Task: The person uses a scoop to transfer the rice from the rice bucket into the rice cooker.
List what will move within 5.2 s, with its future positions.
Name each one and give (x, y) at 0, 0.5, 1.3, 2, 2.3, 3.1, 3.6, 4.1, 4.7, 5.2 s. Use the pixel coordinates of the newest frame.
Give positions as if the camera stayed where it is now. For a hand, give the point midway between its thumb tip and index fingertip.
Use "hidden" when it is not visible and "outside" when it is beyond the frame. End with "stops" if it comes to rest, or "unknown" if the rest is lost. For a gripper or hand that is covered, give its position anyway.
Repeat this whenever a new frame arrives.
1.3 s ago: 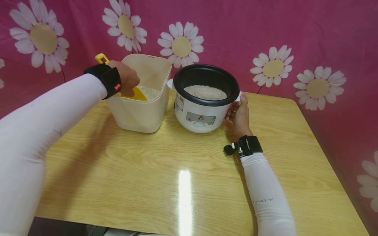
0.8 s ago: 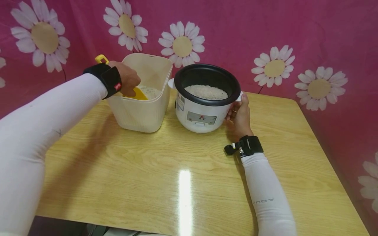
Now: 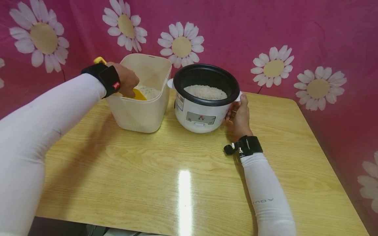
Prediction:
yellow plastic scoop: (137, 94) (137, 95) (138, 94) (138, 94) (138, 93) (137, 93) (134, 90) (133, 88) (130, 86) (127, 83)
left hand: (134, 94) (134, 95) (135, 95) (136, 95) (136, 95) (136, 93) (132, 90) (127, 89) (125, 85) (122, 82)

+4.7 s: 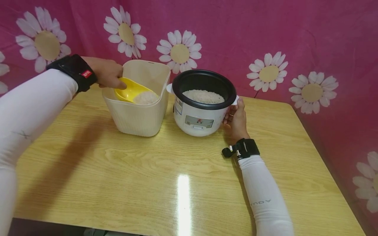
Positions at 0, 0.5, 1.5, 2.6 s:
yellow plastic scoop: (130, 90) (128, 88) (122, 78) (156, 67)
left hand: (125, 90) (122, 87) (114, 79) (146, 70)

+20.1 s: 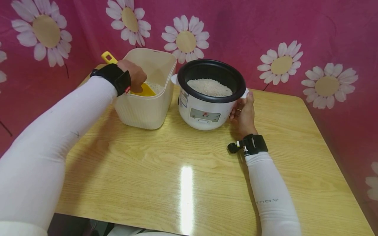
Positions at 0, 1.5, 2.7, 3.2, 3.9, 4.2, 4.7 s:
yellow plastic scoop: (144, 88) (144, 89) (138, 82) (135, 76) (126, 71) (125, 65) (137, 52)
left hand: (141, 91) (141, 92) (133, 80) (129, 76) (118, 72) (117, 68) (129, 56)

